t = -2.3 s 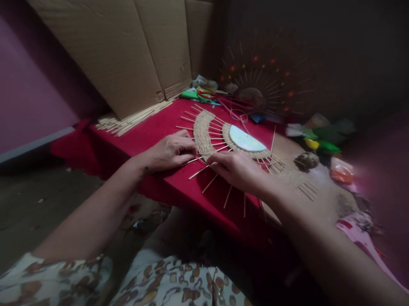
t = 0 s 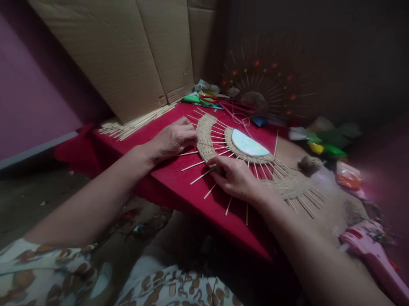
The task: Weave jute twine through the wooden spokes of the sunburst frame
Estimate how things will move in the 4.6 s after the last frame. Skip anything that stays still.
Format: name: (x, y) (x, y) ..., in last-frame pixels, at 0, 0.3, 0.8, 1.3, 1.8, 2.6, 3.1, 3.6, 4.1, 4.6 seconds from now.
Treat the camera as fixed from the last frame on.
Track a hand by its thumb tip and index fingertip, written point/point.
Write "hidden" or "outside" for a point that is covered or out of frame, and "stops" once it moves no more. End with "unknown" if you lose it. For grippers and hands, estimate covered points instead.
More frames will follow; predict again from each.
jute twine strand: (204, 149) (208, 144) (242, 144) (259, 140) (250, 142) (196, 139) (193, 145) (194, 160) (194, 171) (193, 166)
small ball of jute twine: (310, 165) (310, 165) (310, 165) (301, 149) hidden hidden hidden hidden hidden hidden
left hand: (200, 142)/(196, 146) (197, 142)/(196, 145) (194, 139)/(197, 138) unknown
right hand: (216, 174)/(208, 168) (221, 164)/(215, 157) (263, 147)/(258, 147) (320, 128)/(311, 136) (310, 132)/(302, 128) (203, 145)/(196, 147) (198, 150)/(197, 152) (205, 161)/(203, 161) (206, 162)/(203, 162) (200, 167)/(202, 163)

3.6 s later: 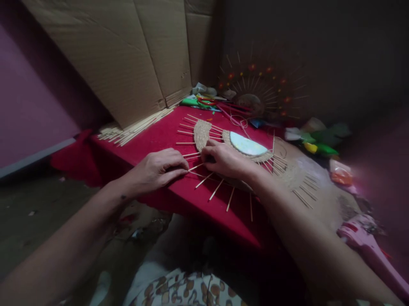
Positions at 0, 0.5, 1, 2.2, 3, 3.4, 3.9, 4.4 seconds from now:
jute twine strand: (196, 163) (196, 174) (195, 170) (198, 167) (201, 159) (210, 168) (206, 165) (188, 158)
left hand: (189, 171)/(189, 173) (188, 172)/(188, 174) (190, 168)/(189, 169) (178, 184)/(182, 184) (192, 143)/(191, 143) (193, 152)/(192, 152) (186, 151)/(184, 152) (184, 156)/(181, 158)
right hand: (207, 164)/(204, 164) (208, 164)/(205, 165) (202, 170)/(204, 166) (206, 168)/(205, 168) (214, 175)/(212, 177) (225, 179)/(223, 184) (218, 174)/(217, 178) (199, 164)/(196, 166)

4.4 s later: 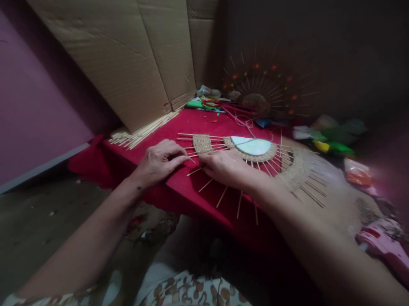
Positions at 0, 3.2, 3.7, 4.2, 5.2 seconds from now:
jute twine strand: (194, 160) (183, 155) (184, 155) (183, 155) (187, 154)

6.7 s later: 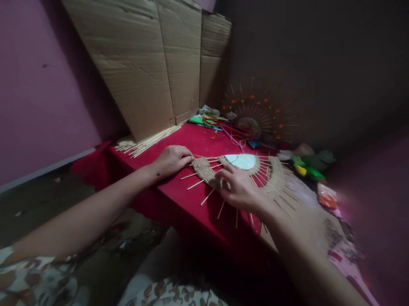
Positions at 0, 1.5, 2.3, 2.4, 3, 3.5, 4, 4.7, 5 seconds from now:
jute twine strand: (197, 167) (187, 171) (194, 155) (194, 154) (188, 152) (183, 154) (183, 154) (195, 146) (199, 141)
left hand: (193, 158)/(193, 161) (180, 170)/(176, 173) (186, 157)/(185, 158) (185, 156)/(185, 158) (180, 156)/(182, 157) (174, 157)/(175, 160) (173, 155)/(176, 157) (187, 148)/(188, 150) (192, 147)/(195, 147)
right hand: (224, 187)/(215, 180) (194, 171)/(190, 172) (196, 172)/(192, 171) (196, 172)/(192, 170) (191, 159)/(190, 159) (191, 158)/(188, 160) (191, 158)/(189, 159) (193, 156)/(190, 157) (194, 156)/(191, 157)

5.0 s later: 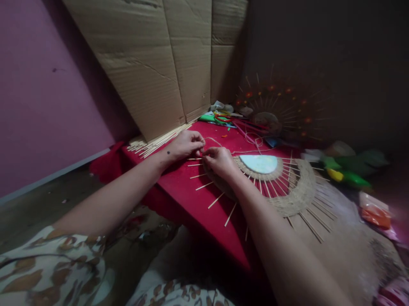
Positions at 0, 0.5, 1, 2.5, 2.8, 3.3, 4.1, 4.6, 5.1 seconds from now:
semicircular sunburst frame with wooden spokes: (257, 180) (256, 180) (257, 182) (259, 181) (259, 181) (262, 180) (264, 187) stops
jute twine strand: (210, 140) (198, 155) (194, 158) (212, 151) (210, 146) (206, 158) (216, 180) (214, 190) (202, 195)
left hand: (203, 146)/(205, 146) (193, 162)/(194, 164) (188, 164)/(188, 166) (203, 167)/(207, 168) (193, 156)/(195, 156) (202, 157)/(201, 158) (212, 177)/(214, 175) (205, 189)/(208, 186) (201, 189)/(205, 191)
right hand: (204, 156)/(201, 157) (205, 160)/(200, 159) (200, 163)/(198, 164) (214, 156)/(205, 154) (214, 159)/(203, 152) (208, 159)/(210, 166) (220, 186)/(219, 185) (216, 195)/(215, 196) (203, 212)/(197, 220)

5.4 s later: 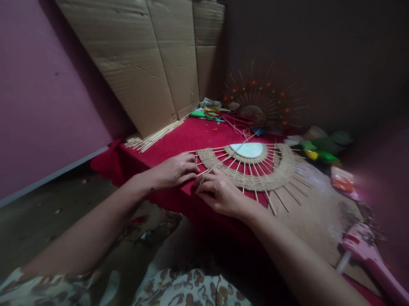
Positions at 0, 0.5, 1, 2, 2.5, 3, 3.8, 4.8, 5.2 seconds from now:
jute twine strand: (198, 178) (196, 180) (202, 179) (233, 174) (240, 187) (233, 203) (223, 201) (241, 194) (255, 185)
left hand: (198, 176)/(198, 176) (199, 172)/(197, 176) (200, 172)/(194, 175) (216, 179)/(219, 178) (225, 188)/(224, 191) (225, 192)/(223, 197) (216, 183)/(221, 181) (212, 183)/(216, 177) (208, 183)/(214, 177)
right hand: (200, 193)/(197, 200) (198, 195)/(193, 203) (202, 194)/(198, 201) (228, 184)/(227, 185) (237, 197)/(231, 199) (232, 216)/(226, 221) (226, 215)/(222, 224) (243, 199)/(239, 206) (256, 192)/(252, 198)

